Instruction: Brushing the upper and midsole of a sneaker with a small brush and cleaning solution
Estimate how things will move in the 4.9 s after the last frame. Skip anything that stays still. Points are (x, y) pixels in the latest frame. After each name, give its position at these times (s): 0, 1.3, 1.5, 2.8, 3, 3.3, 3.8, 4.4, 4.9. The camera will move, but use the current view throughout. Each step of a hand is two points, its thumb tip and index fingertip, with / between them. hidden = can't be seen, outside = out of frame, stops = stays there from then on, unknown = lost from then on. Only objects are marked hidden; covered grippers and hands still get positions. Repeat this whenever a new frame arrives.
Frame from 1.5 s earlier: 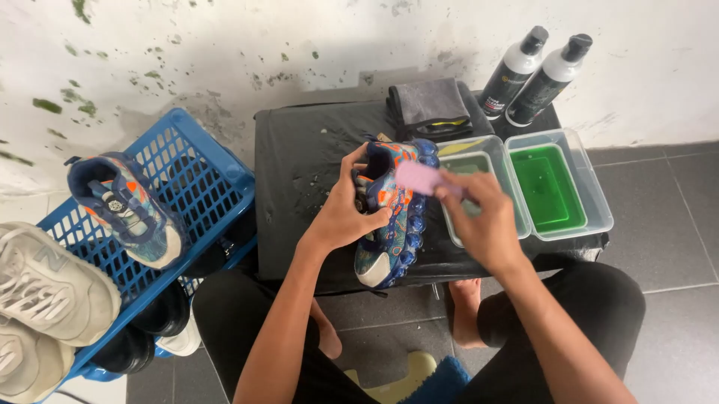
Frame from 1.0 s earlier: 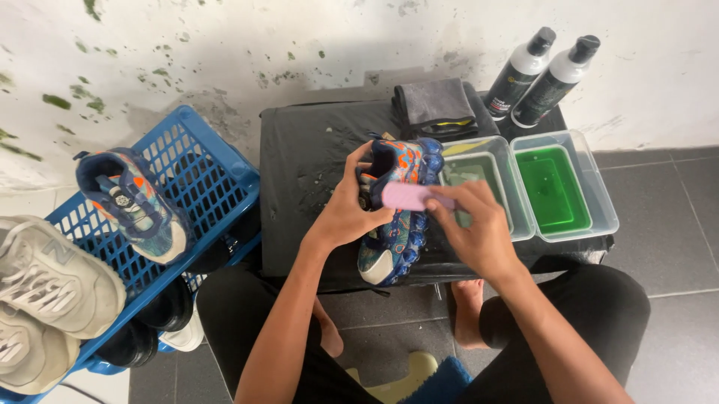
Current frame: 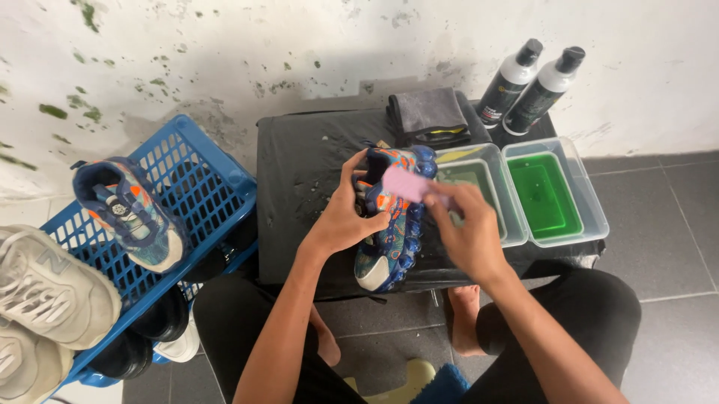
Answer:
small pink brush: (421, 191) (444, 166) (431, 178) (431, 188) (422, 209) (415, 220) (423, 196) (410, 235) (424, 207)
left hand: (389, 217)/(369, 150) (393, 219)/(373, 152) (391, 219)/(372, 154) (383, 202)/(367, 153) stops
right hand: (427, 201)/(427, 184) (444, 182)/(450, 170) (431, 189)/(436, 177) (437, 197)/(441, 185) (426, 212)/(429, 199) (420, 220)/(419, 208) (430, 199)/(432, 189) (419, 234)/(419, 224) (431, 212)/(434, 198)

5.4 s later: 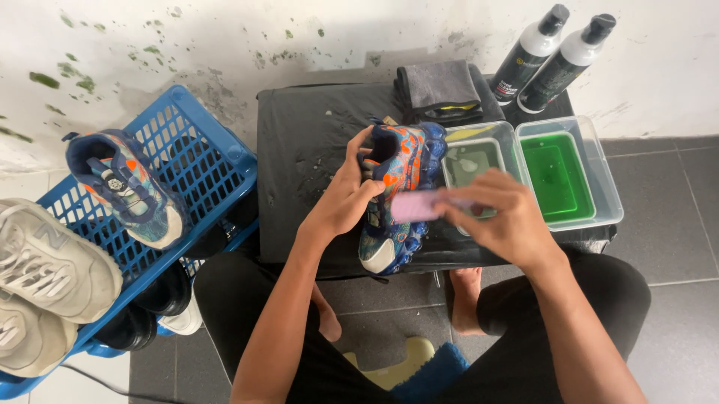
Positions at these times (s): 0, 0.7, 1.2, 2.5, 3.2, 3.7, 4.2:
small pink brush: (430, 205) (446, 177) (434, 198) (503, 165) (441, 193) (457, 157) (442, 186)
right hand: (439, 209)/(439, 195) (450, 184)/(459, 171) (441, 202)/(445, 189) (509, 168)/(521, 164) (449, 198)/(452, 187) (463, 163)/(469, 154) (451, 194)/(452, 181)

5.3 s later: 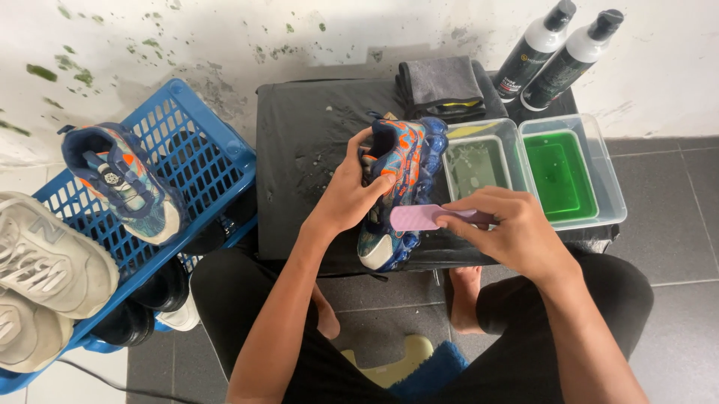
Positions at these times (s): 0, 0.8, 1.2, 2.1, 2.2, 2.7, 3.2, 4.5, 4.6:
small pink brush: (431, 217) (426, 227) (427, 227) (443, 195) (432, 221) (428, 220) (446, 195) (409, 254) (391, 273)
right hand: (446, 221)/(444, 210) (438, 231)/(439, 222) (439, 229)/(440, 221) (451, 201)/(454, 191) (444, 226)/(445, 218) (436, 227)/(439, 215) (454, 202)/(458, 192) (418, 253)/(423, 251) (394, 271)/(401, 269)

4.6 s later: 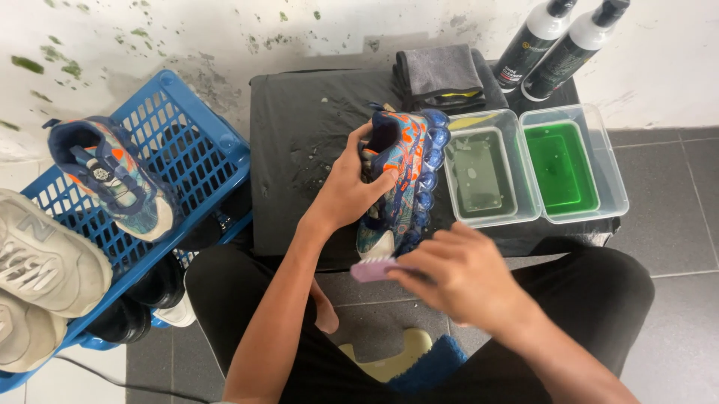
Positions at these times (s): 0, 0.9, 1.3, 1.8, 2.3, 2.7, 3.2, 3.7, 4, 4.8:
blue and orange patterned sneaker: (399, 183) (402, 182) (397, 185) (338, 139) (314, 135) (312, 133) (321, 131) stops
small pink brush: (390, 269) (406, 255) (512, 163) (507, 167) (507, 167) (431, 192) (415, 206) (425, 187) (426, 202) (414, 219)
left hand: (397, 175)/(377, 125) (398, 179)/(376, 125) (424, 175)/(383, 148) (303, 128)/(323, 124) (287, 132)/(301, 125) (298, 118)/(290, 134) (317, 121)/(300, 134) (328, 124)/(304, 134) (319, 123)/(297, 134) (321, 124)/(298, 135)
right hand: (393, 267)/(400, 265) (417, 257)/(426, 251) (510, 165)/(529, 168) (508, 167)/(529, 167) (510, 168)/(529, 171) (438, 196)/(453, 188) (421, 206)/(438, 206) (428, 193)/(443, 190) (432, 205)/(443, 206) (412, 224)/(424, 241)

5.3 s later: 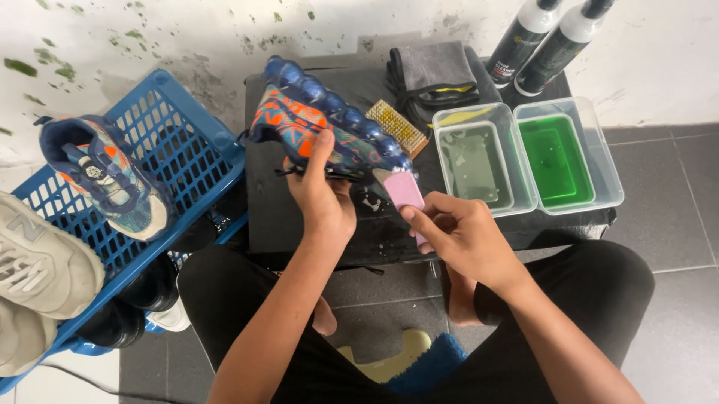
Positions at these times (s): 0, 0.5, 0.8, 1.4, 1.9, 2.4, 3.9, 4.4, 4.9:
blue and orange patterned sneaker: (328, 127) (330, 127) (330, 128) (324, 127) (320, 132) (328, 125) (330, 126) (345, 133) (379, 143)
small pink brush: (411, 206) (415, 205) (410, 208) (404, 222) (407, 231) (416, 214) (416, 226) (424, 221) (438, 193)
left hand: (327, 130)/(304, 142) (331, 129)/(307, 142) (333, 136)/(303, 145) (323, 131)/(294, 142) (320, 136)/(286, 145) (331, 139)/(296, 143) (338, 136)/(298, 137) (361, 136)/(315, 128) (397, 159)/(346, 126)
right hand: (405, 212)/(415, 233) (409, 211)/(413, 242) (406, 215)/(411, 245) (405, 226)/(407, 257) (409, 233)/(415, 259) (414, 218)/(410, 243) (417, 230)/(425, 261) (428, 229)/(435, 254) (434, 198)/(440, 236)

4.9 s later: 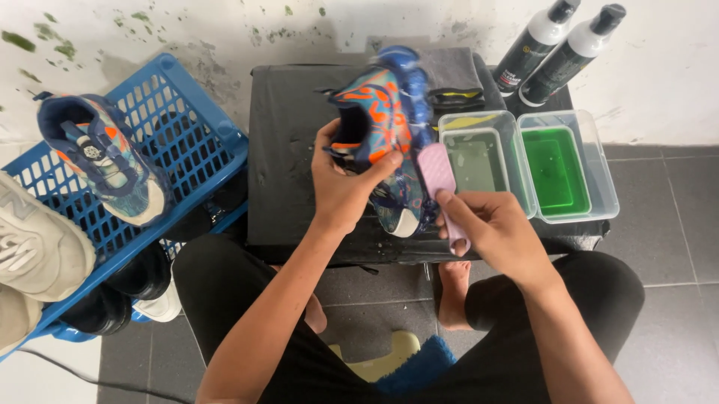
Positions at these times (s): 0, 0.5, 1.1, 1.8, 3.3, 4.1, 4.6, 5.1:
blue and orange patterned sneaker: (388, 140) (395, 178) (383, 197) (368, 213) (360, 203) (358, 192) (365, 195) (373, 184)
small pink brush: (444, 193) (448, 193) (444, 193) (438, 193) (497, 181) (504, 186) (496, 191) (514, 182)
left hand: (405, 157)/(354, 122) (405, 179)/(375, 131) (387, 192)/(368, 143) (386, 202)/(372, 161) (368, 182)/(321, 149) (312, 178)/(344, 136) (320, 175)/(354, 141) (335, 212)/(323, 137)
right hand: (440, 197)/(444, 235) (455, 205)/(456, 233) (449, 203)/(455, 231) (443, 199)/(449, 230) (500, 190)/(510, 181) (507, 197)/(512, 183) (502, 196)/(500, 185) (521, 191)/(519, 176)

